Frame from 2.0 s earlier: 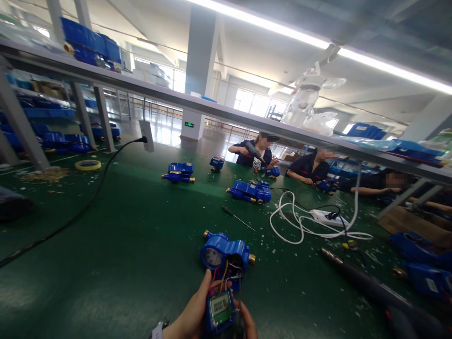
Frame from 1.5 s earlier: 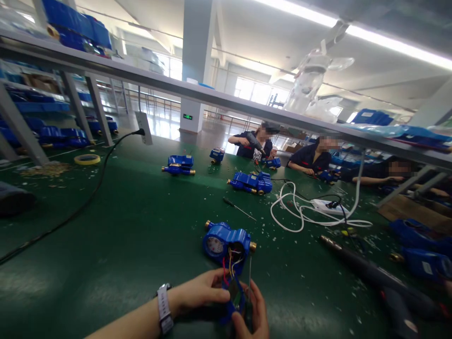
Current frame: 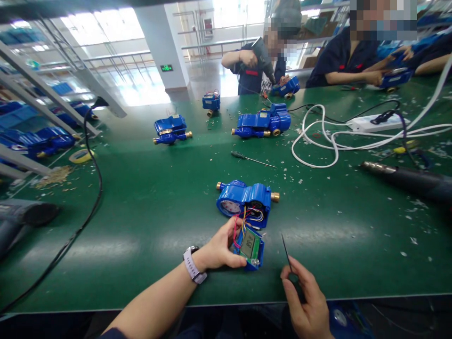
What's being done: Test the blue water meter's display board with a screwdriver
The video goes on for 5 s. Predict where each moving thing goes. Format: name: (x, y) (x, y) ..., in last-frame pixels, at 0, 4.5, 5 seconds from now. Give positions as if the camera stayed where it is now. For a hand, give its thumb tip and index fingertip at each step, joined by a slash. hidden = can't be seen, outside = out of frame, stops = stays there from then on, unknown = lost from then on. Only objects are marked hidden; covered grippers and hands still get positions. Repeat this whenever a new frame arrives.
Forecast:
green display board in blue casing: (249, 248) (249, 257) (250, 256)
left hand: (249, 266)/(249, 231) (248, 293)/(259, 244) (251, 294)/(260, 245)

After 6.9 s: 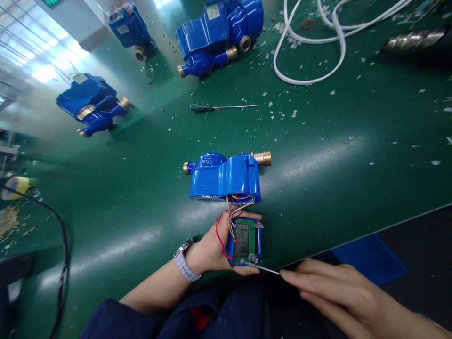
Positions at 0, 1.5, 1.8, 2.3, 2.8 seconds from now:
blue water meter body: (225, 176) (226, 165) (229, 158) stops
green display board in blue casing: (246, 241) (263, 204) (259, 197) stops
screwdriver with dark green handle: (281, 274) (323, 167) (337, 184) (340, 231) (340, 231)
left hand: (258, 283)/(250, 216) (274, 229)/(241, 177) (178, 256)/(235, 218) unknown
right hand: (312, 289)/(278, 275) (339, 180)/(325, 169) (325, 228)/(322, 200) outside (281, 323)/(257, 280)

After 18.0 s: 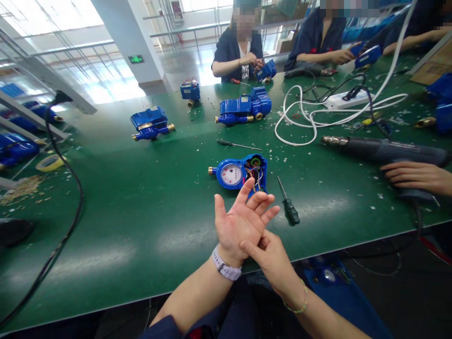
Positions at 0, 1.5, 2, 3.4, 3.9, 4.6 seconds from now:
blue water meter body: (241, 173) (237, 183) stops
green display board in blue casing: (260, 197) (256, 220) (252, 218) (249, 219) stops
screwdriver with dark green handle: (287, 202) (287, 202) (287, 201) hidden hidden (264, 259)
left hand: (216, 193)/(250, 181) (257, 248)/(261, 205) (255, 244)/(255, 200) (251, 248)/(258, 210) (251, 253)/(256, 218) (252, 253)/(255, 215)
right hand: (240, 238)/(236, 227) (260, 235)/(267, 199) (288, 207)/(286, 194) unknown

